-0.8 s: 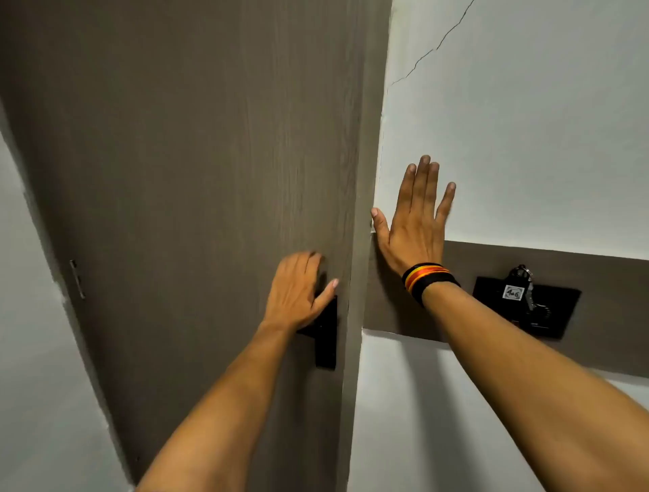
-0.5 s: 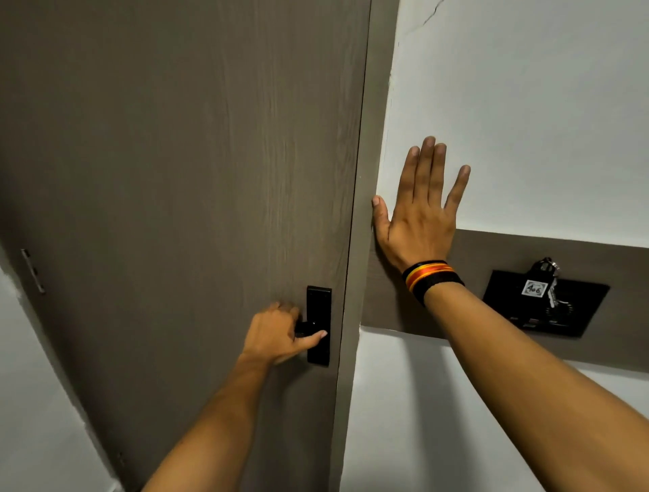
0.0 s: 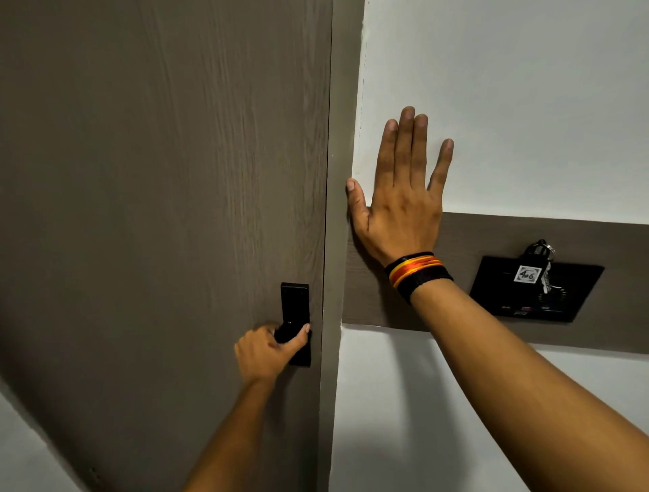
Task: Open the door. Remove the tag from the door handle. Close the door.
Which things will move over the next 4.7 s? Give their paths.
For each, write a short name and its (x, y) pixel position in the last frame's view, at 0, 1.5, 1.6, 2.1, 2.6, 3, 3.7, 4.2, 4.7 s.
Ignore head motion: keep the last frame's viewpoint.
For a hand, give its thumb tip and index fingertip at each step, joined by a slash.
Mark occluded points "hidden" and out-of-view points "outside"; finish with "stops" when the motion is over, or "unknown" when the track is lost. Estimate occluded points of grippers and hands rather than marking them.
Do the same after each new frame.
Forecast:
brown wooden door with black handle: (167, 238) outside outside outside outside outside (102, 308) (147, 273) (168, 275)
white do-not-disturb tag: hidden hidden outside outside outside outside (315, 412) (397, 380) (398, 354)
left hand: (311, 326)/(278, 353) outside outside outside outside outside outside (261, 435)/(198, 451) (296, 345)/(268, 372)
right hand: (353, 173)/(399, 119) outside outside outside outside outside/(74, 467) (305, 369)/(322, 359) (388, 297)/(393, 302) (394, 279)/(400, 287)

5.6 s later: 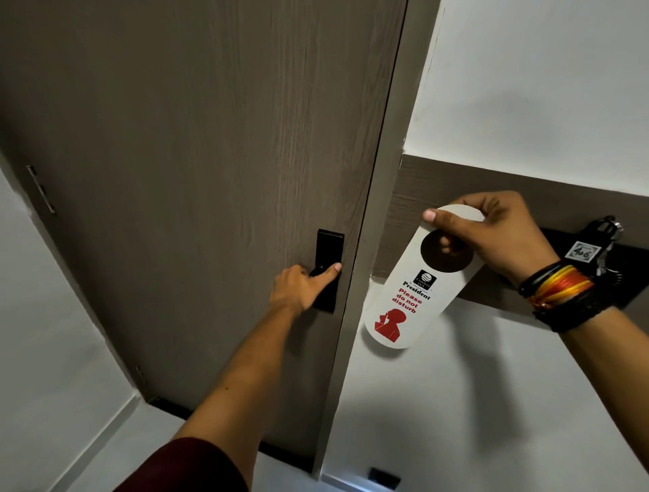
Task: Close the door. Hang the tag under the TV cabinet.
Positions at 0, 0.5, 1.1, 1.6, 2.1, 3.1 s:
brown wooden door with black handle: (213, 208) (206, 206) (208, 191) (208, 191) (208, 191) hidden
white do-not-disturb tag: (422, 281) (420, 302) (416, 310) (447, 325) (592, 381) outside
left hand: (337, 266)/(308, 291) (341, 277)/(295, 282) (377, 292)/(385, 293) (411, 310)/(413, 306) (551, 360)/(550, 360) outside
right hand: (428, 211)/(432, 223) (429, 228)/(431, 241) (433, 224)/(435, 234) (479, 349)/(470, 339) (639, 409)/(622, 403) outside

